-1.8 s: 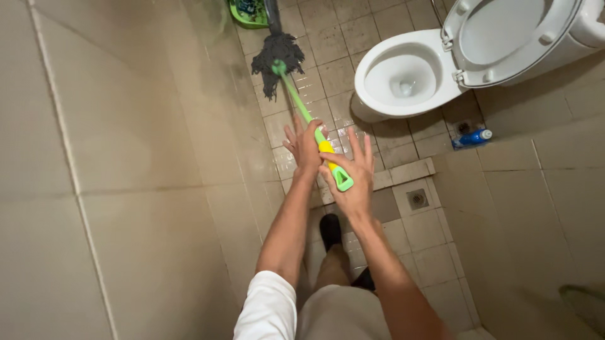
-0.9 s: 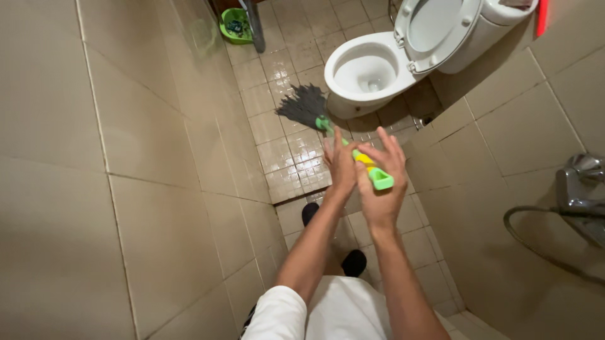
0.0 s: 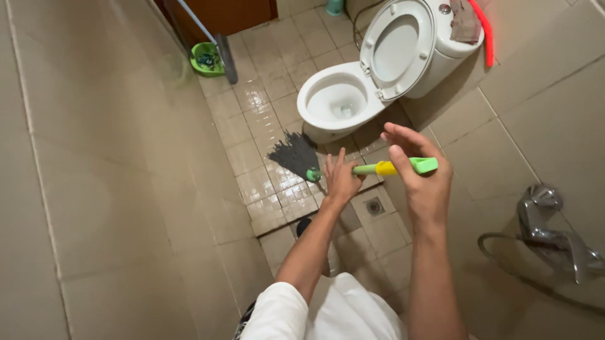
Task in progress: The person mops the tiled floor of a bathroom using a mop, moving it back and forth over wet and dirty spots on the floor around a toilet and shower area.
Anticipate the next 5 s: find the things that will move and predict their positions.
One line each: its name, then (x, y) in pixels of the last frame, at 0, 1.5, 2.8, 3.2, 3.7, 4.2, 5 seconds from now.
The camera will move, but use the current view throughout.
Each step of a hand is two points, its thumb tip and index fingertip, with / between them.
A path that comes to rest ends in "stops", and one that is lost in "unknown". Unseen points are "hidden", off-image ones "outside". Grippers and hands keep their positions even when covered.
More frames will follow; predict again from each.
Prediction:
green-handled string mop: (359, 170) (379, 113) (458, 94) (404, 113) (336, 138) (375, 118) (489, 80)
left hand: (363, 177)/(360, 169) (369, 139)/(367, 116) (431, 122)/(440, 89) (383, 143)/(387, 112) (324, 162)/(324, 133) (356, 144)/(356, 107) (467, 95)/(464, 69)
right hand: (392, 148)/(395, 127) (437, 47)/(450, 3) (536, 34)/outside (467, 61)/(479, 29) (381, 94)/(385, 60) (444, 59)/(465, 4) (543, 57)/outside

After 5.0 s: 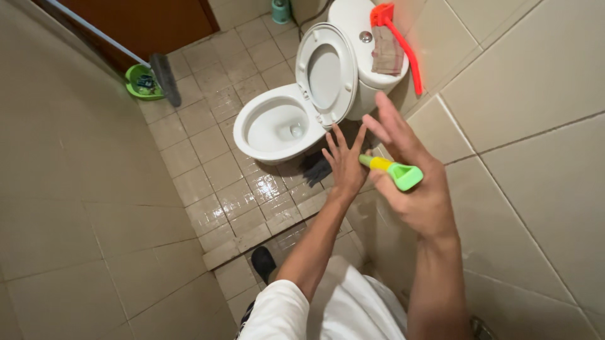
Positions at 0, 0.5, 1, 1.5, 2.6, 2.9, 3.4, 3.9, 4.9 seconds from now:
green-handled string mop: (366, 161) (349, 168) (293, 189) (223, 214) (303, 195) (343, 186) (344, 176) (315, 184) (227, 219)
left hand: (370, 152)/(363, 125) (348, 173)/(351, 139) (295, 197)/(296, 162) (238, 220)/(234, 192) (308, 199)/(307, 172) (343, 189)/(345, 162) (345, 181)/(350, 156) (318, 192)/(324, 166) (237, 224)/(242, 201)
right hand: (379, 175)/(383, 112) (364, 176)/(370, 123) (301, 201)/(297, 173) (232, 219)/(218, 186) (316, 183)/(337, 116) (351, 181)/(381, 111) (356, 171)/(372, 110) (328, 173)/(346, 108) (239, 206)/(242, 159)

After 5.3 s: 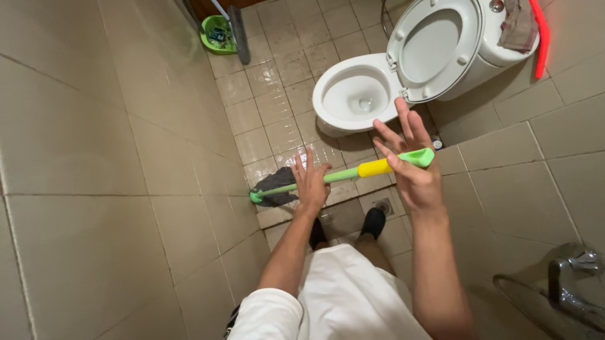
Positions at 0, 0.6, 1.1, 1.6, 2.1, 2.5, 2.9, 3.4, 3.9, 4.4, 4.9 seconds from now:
green-handled string mop: (337, 176) (354, 164) (437, 138) (505, 123) (504, 123) (487, 129) (431, 144) (356, 162) (315, 175) (346, 169) (429, 147)
left hand: (326, 189)/(330, 168) (339, 173)/(344, 150) (409, 155)/(419, 128) (471, 135)/(481, 115) (471, 137)/(484, 123) (450, 147)/(464, 129) (406, 162)/(419, 130) (340, 177)/(346, 142) (315, 182)/(304, 151) (346, 174)/(337, 152) (415, 157)/(413, 131)
right hand: (388, 158)/(413, 110) (406, 163)/(431, 109) (529, 124)/(593, 55) (593, 109)/outside (591, 108)/outside (581, 109)/outside (508, 120)/(575, 38) (407, 139)/(436, 71) (346, 154)/(355, 90) (398, 140)/(406, 82) (518, 117)/(549, 53)

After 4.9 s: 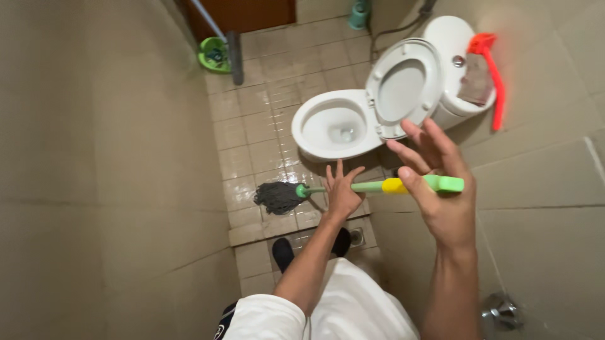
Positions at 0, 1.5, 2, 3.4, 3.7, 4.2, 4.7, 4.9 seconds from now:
green-handled string mop: (361, 187) (397, 189) (339, 200) (325, 205) (376, 206) (438, 205) (448, 200) (447, 204)
left hand: (364, 193)/(363, 168) (380, 198)/(393, 173) (332, 208)/(343, 181) (323, 210)/(323, 185) (364, 209)/(370, 188) (416, 203)/(423, 182) (426, 203)/(436, 181) (420, 211)/(430, 187)
right hand: (404, 172)/(427, 120) (438, 193)/(458, 154) (369, 207)/(383, 170) (376, 197)/(394, 155) (450, 205)/(481, 162) (508, 222)/(531, 178) (507, 210)/(555, 152) (514, 215)/(577, 153)

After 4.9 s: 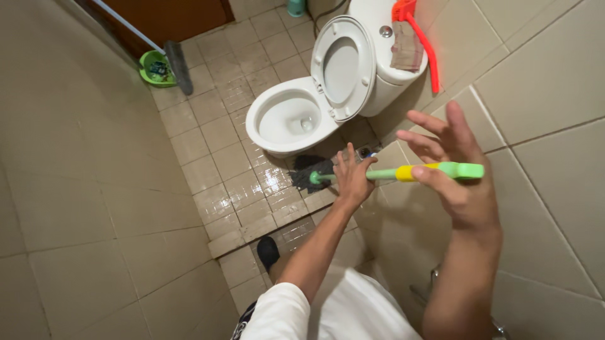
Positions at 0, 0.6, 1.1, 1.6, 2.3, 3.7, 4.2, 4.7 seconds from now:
green-handled string mop: (380, 174) (322, 189) (258, 204) (240, 212) (327, 174) (324, 181) (251, 205) (231, 219)
left hand: (371, 185)/(375, 160) (320, 200)/(323, 175) (264, 214)/(267, 189) (251, 219)/(238, 194) (329, 183)/(327, 154) (317, 194)/(321, 160) (259, 217)/(255, 181) (242, 228)/(240, 193)
right hand: (416, 174)/(451, 102) (353, 184)/(384, 111) (270, 194)/(285, 127) (253, 199)/(267, 139) (361, 163)/(376, 98) (353, 176)/(368, 122) (265, 197)/(269, 140) (231, 219)/(231, 167)

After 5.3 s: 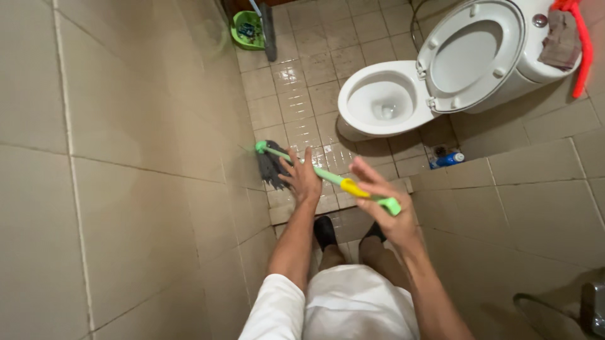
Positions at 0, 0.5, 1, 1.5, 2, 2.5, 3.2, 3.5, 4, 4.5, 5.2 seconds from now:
green-handled string mop: (323, 174) (313, 189) (308, 223) (315, 215) (275, 159) (249, 102) (247, 88) (257, 111) (283, 182) (297, 209) (282, 157)
left hand: (316, 173)/(308, 148) (323, 182)/(312, 168) (341, 232)/(337, 219) (343, 228)/(347, 217) (302, 182)/(306, 173) (269, 128)/(272, 120) (277, 114)/(269, 105) (292, 127)/(282, 120) (318, 186)/(312, 177) (331, 228)/(332, 213) (311, 179)/(312, 167)
right hand: (360, 203)/(358, 186) (335, 222)/(334, 196) (355, 285)/(343, 247) (371, 273)/(364, 244) (311, 218)/(305, 191) (269, 154)/(263, 129) (263, 140)/(264, 114) (275, 164)/(276, 137) (302, 231)/(305, 203) (326, 269)/(326, 252) (301, 203)/(300, 186)

